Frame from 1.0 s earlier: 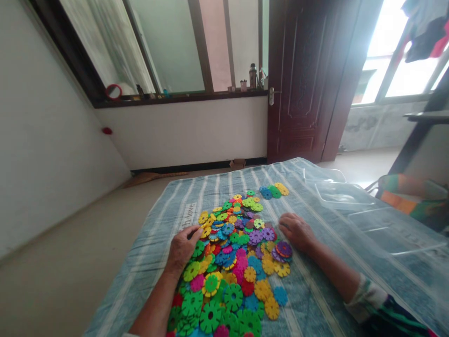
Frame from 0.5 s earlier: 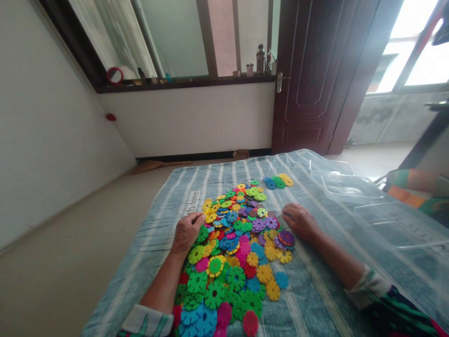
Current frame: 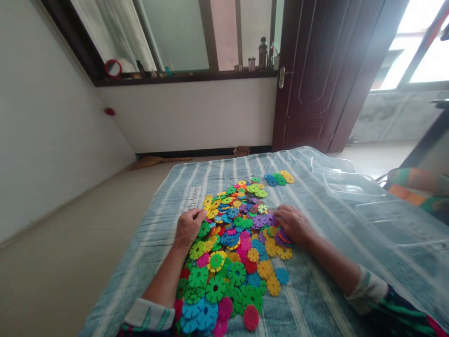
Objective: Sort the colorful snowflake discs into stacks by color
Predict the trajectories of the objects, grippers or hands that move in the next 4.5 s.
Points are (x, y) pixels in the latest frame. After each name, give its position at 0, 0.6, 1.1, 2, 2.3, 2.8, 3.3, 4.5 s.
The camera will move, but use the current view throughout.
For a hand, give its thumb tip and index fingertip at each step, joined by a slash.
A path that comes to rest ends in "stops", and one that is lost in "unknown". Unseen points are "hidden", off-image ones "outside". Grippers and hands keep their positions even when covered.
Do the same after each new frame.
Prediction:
right hand: (277, 217)/(273, 219) (264, 229)/(260, 236) (259, 240)/(255, 245) (219, 321)/(215, 323) outside/(191, 322) (231, 245)/(232, 239) (254, 212)/(251, 214) (240, 231)/(240, 235)

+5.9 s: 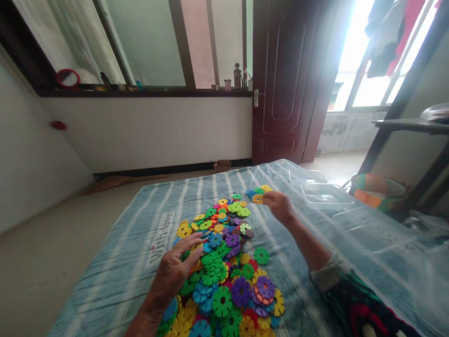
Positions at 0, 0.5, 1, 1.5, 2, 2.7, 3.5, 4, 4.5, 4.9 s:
yellow snowflake disc: (258, 198) (272, 193) (270, 195) (271, 197) (271, 197) hidden hidden hidden hidden hidden
yellow snowflake disc: hidden (195, 244) (195, 244) (196, 251) (202, 247) (274, 192) stops
left hand: (205, 249)/(205, 243) (199, 248)/(198, 243) (197, 248)/(195, 238) (198, 252)/(198, 240) (204, 248)/(203, 253) (210, 249)/(207, 253) (210, 247)/(207, 250) (210, 247)/(207, 250) (210, 246)/(206, 250) (203, 244)/(201, 245)
right hand: (263, 201)/(259, 202) (278, 193)/(275, 193) (277, 196)/(274, 193) (236, 224)/(235, 230) (212, 248)/(209, 246) (278, 192)/(275, 191) (275, 195)/(276, 189) (271, 197)/(272, 189) (272, 196)/(273, 188) (249, 200)/(248, 203)

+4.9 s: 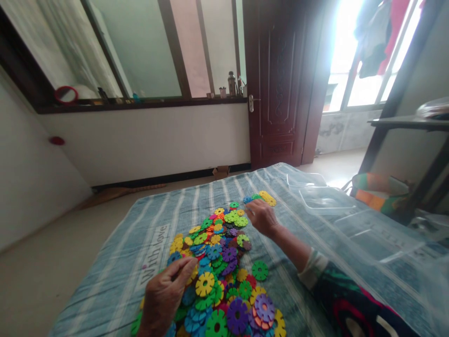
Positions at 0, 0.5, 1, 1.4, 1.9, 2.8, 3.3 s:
yellow snowflake disc: (192, 272) (201, 263) (236, 210) (272, 202) stops
left hand: (197, 261)/(195, 262) (200, 260)/(197, 261) (198, 259)/(195, 254) (199, 261)/(198, 261) (205, 273)/(201, 271) (209, 281)/(201, 289) (210, 282)/(201, 287)
right hand: (246, 210)/(246, 212) (196, 270)/(200, 267) (240, 210)/(239, 212) (277, 200)/(275, 201) (277, 202)/(275, 201) (273, 206)/(274, 198) (271, 205)/(271, 199)

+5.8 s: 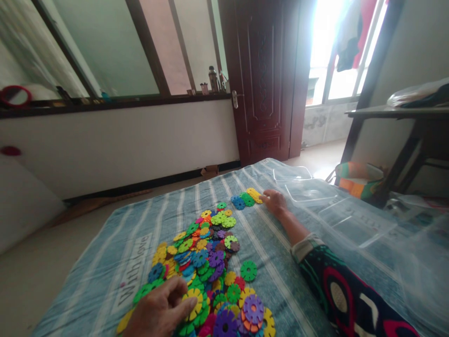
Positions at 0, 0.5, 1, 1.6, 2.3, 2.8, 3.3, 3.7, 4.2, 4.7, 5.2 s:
yellow snowflake disc: (193, 301) (190, 283) (258, 198) (259, 202) stops
green snowflake disc: (248, 271) (248, 271) (248, 271) (248, 271) (248, 271) (248, 271) (248, 271) (248, 271) (248, 271) (251, 277) (251, 256)
left hand: (195, 295)/(182, 308) (192, 279)/(187, 278) (176, 276)/(174, 275) (170, 282)/(168, 286) (177, 286)/(175, 290) (189, 306)/(195, 291) (189, 297)/(195, 292) (189, 294)/(198, 290) (192, 293)/(196, 295) (192, 287)/(192, 297) (190, 285)/(192, 296)
right hand: (261, 197)/(261, 195) (189, 286)/(192, 275) (260, 194)/(259, 197) unknown

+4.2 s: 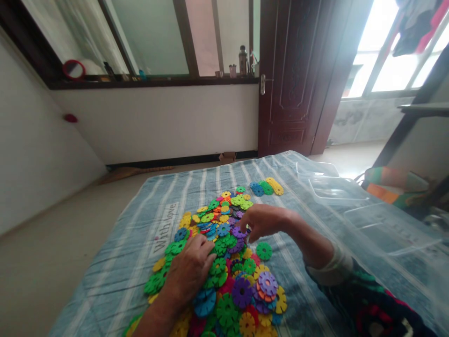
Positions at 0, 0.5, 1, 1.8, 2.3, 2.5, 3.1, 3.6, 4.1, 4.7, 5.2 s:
green snowflake disc: (264, 251) (265, 253) (266, 236) (266, 187) (269, 190) (268, 190) (268, 190) (268, 190) (268, 190) hidden hidden
green snowflake disc: hidden hidden hidden hidden hidden hidden (207, 235) (240, 226) (277, 186) (269, 190) (269, 191)
left hand: (211, 254)/(214, 257) (212, 250)/(211, 258) (210, 248)/(210, 257) (212, 249)/(212, 252) (211, 249)/(212, 250) (209, 250)/(210, 255) (201, 242)/(202, 252) (219, 246)/(220, 251) (219, 254)/(217, 254) (219, 255)/(216, 255) (218, 255)/(214, 259)
right hand: (251, 243)/(244, 238) (264, 258)/(257, 246) (267, 235)/(267, 230) (271, 187)/(267, 187) (270, 197)/(267, 190) (269, 195)/(267, 190) (238, 220)/(241, 226) (231, 230)/(233, 235) (273, 187)/(271, 190) (272, 193)/(269, 189) (269, 195)/(268, 192)

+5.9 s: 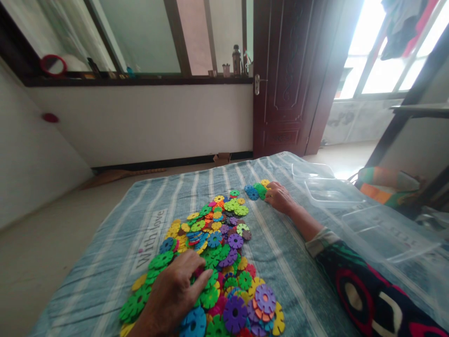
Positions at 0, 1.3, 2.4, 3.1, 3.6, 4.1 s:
left hand: (209, 270)/(204, 274) (210, 270)/(204, 276) (210, 270)/(205, 276) (211, 270)/(205, 276) (212, 271)/(207, 278) (214, 279)/(211, 282)
right hand: (265, 200)/(265, 201) (263, 197)/(264, 199) (264, 199)/(266, 200) (264, 200)/(265, 201) (280, 184)/(280, 188) (275, 195)/(275, 198)

